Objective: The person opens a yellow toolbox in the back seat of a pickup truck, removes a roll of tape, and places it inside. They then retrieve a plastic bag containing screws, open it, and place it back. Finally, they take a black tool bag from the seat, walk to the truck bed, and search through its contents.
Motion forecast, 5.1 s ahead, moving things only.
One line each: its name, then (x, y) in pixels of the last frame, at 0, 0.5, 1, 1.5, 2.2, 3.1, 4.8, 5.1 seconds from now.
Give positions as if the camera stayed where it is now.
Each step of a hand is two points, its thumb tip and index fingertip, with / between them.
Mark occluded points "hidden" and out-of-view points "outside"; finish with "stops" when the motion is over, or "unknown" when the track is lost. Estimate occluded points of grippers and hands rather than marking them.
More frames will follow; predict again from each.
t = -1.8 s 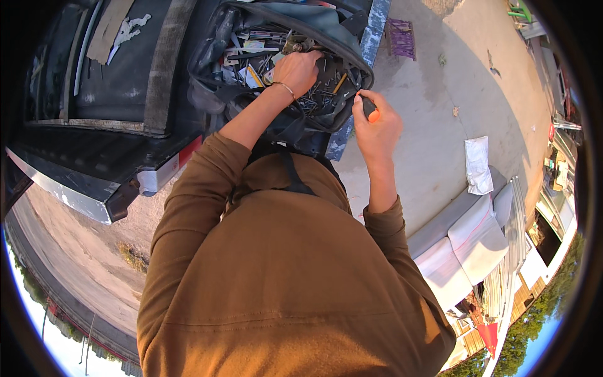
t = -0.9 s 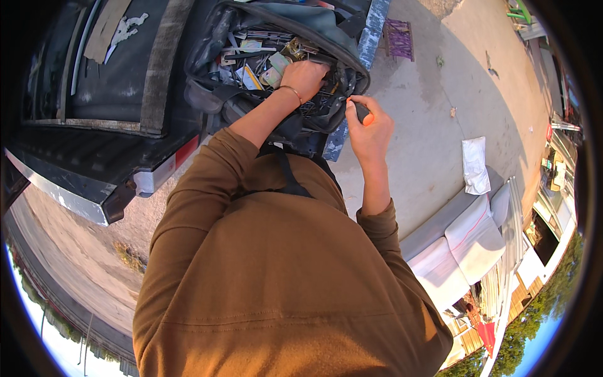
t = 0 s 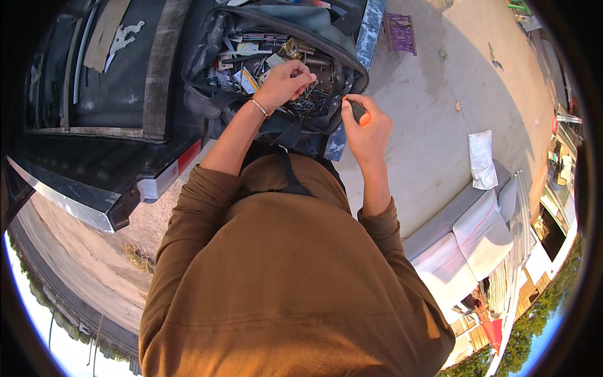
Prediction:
black and orange screwdriver: (356, 110) (338, 119) (334, 117) (343, 123) (341, 122) (342, 132) stops
left hand: (311, 80)/(308, 81) (294, 94)/(283, 98) (301, 92)/(299, 90) (306, 91)/(302, 82) (291, 63)/(289, 80) (297, 95)/(296, 91) (301, 107)/(300, 97) (298, 106)/(301, 98)
right hand: (346, 103)/(350, 99) (328, 116)/(332, 110) (326, 114)/(330, 107) (334, 117)/(338, 112) (331, 117)/(336, 112) (331, 127)/(336, 123) stops

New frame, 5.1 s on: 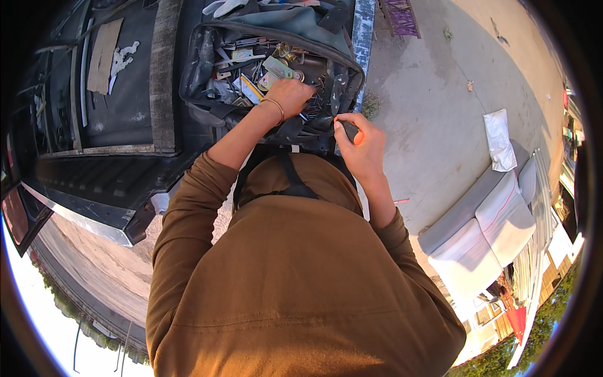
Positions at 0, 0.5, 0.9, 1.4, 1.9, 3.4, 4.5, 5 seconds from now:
black and orange screwdriver: (349, 129) (347, 126) (360, 124) (351, 124) (349, 125) (336, 119) (354, 120) (367, 118)
handful of dark screws: hidden hidden hidden hidden hidden hidden (300, 86) (284, 87)
left hand: (303, 105)/(305, 96) (303, 100)/(302, 95) (301, 98)/(304, 96) (305, 98)/(304, 96) (299, 83)/(297, 87) (297, 90)/(295, 89) (305, 90)/(306, 94) (285, 62)/(290, 77)
right hand: (336, 125)/(340, 120) (338, 121)/(342, 113) (350, 117)/(353, 110) (340, 118)/(343, 111) (337, 120)/(342, 114) (326, 114)/(328, 108) (341, 114)/(342, 108) (353, 114)/(357, 110)

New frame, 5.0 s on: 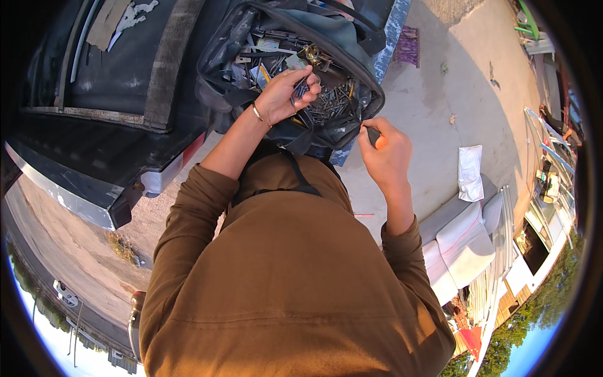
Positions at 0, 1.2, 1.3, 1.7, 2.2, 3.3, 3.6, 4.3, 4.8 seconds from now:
black and orange screwdriver: (372, 135) (361, 123) (358, 121) (366, 122) (374, 119) (326, 73) stops
handful of dark screws: (301, 88) (306, 96) (306, 95) hidden hidden hidden hidden (275, 80) (277, 79)
left hand: (309, 64)/(310, 80) (313, 83)/(321, 91) (312, 82)/(320, 90) (296, 71)/(306, 76) (297, 69)/(307, 78) unknown
right hand: (363, 129)/(367, 126) (352, 119)/(356, 118) (348, 118)/(351, 116) (358, 116)/(356, 112) (366, 109)/(367, 105) (325, 100)/(320, 95) (323, 96)/(320, 92) (307, 95)/(308, 90) (309, 88)/(312, 88)

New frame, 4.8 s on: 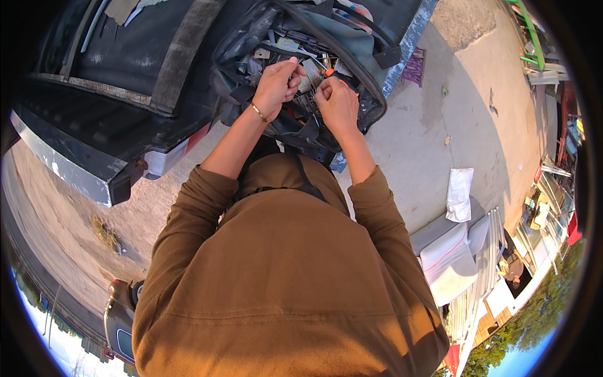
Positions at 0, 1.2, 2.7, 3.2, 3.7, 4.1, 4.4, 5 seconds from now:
black and orange screwdriver: (334, 75) (334, 75) (334, 75) (334, 75) (334, 75) (334, 74) (335, 84) (341, 140)
handful of dark screws: (291, 79) (299, 79) hidden hidden (293, 94) (295, 95) (292, 97) (287, 102)
left hand: (294, 59)/(303, 75) (299, 59)/(307, 74) (314, 104)/(305, 111) (305, 80)/(306, 101) (301, 68)/(305, 92) (306, 76)/(316, 85) (307, 83)/(314, 88) (288, 95)/(294, 100)
right hand: (319, 93)/(322, 93) (331, 66)/(330, 66) (325, 119)/(330, 119) (333, 116)/(337, 115) (347, 93)/(351, 90) (342, 93)/(343, 78) (339, 94)/(342, 83) (332, 139)/(335, 132)

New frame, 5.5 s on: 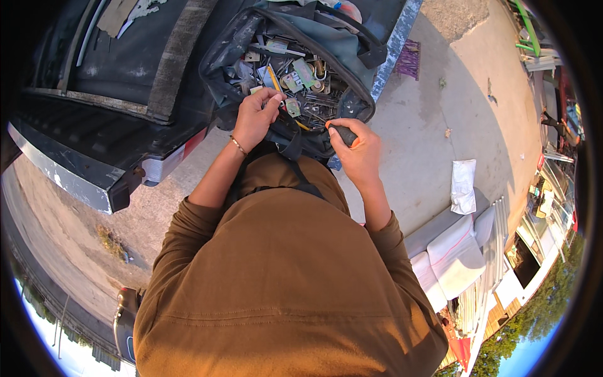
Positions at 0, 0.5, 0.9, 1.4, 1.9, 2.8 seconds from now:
black and orange screwdriver: (342, 133) (353, 124) (357, 123) (362, 131) (362, 129) (333, 117)
handful of dark screws: (280, 103) (274, 102) hidden hidden hidden (262, 87)
left hand: (280, 96)/(285, 100) (283, 84)/(286, 99) (307, 82)/(305, 86) (294, 101)/(294, 101) (298, 98)/(292, 96) (266, 63)/(271, 83)
right hand: (334, 131)/(335, 124) (345, 121)/(348, 113) (347, 119)/(351, 113) (354, 125)/(358, 119) (354, 125)/(359, 118) (323, 117)/(330, 107)

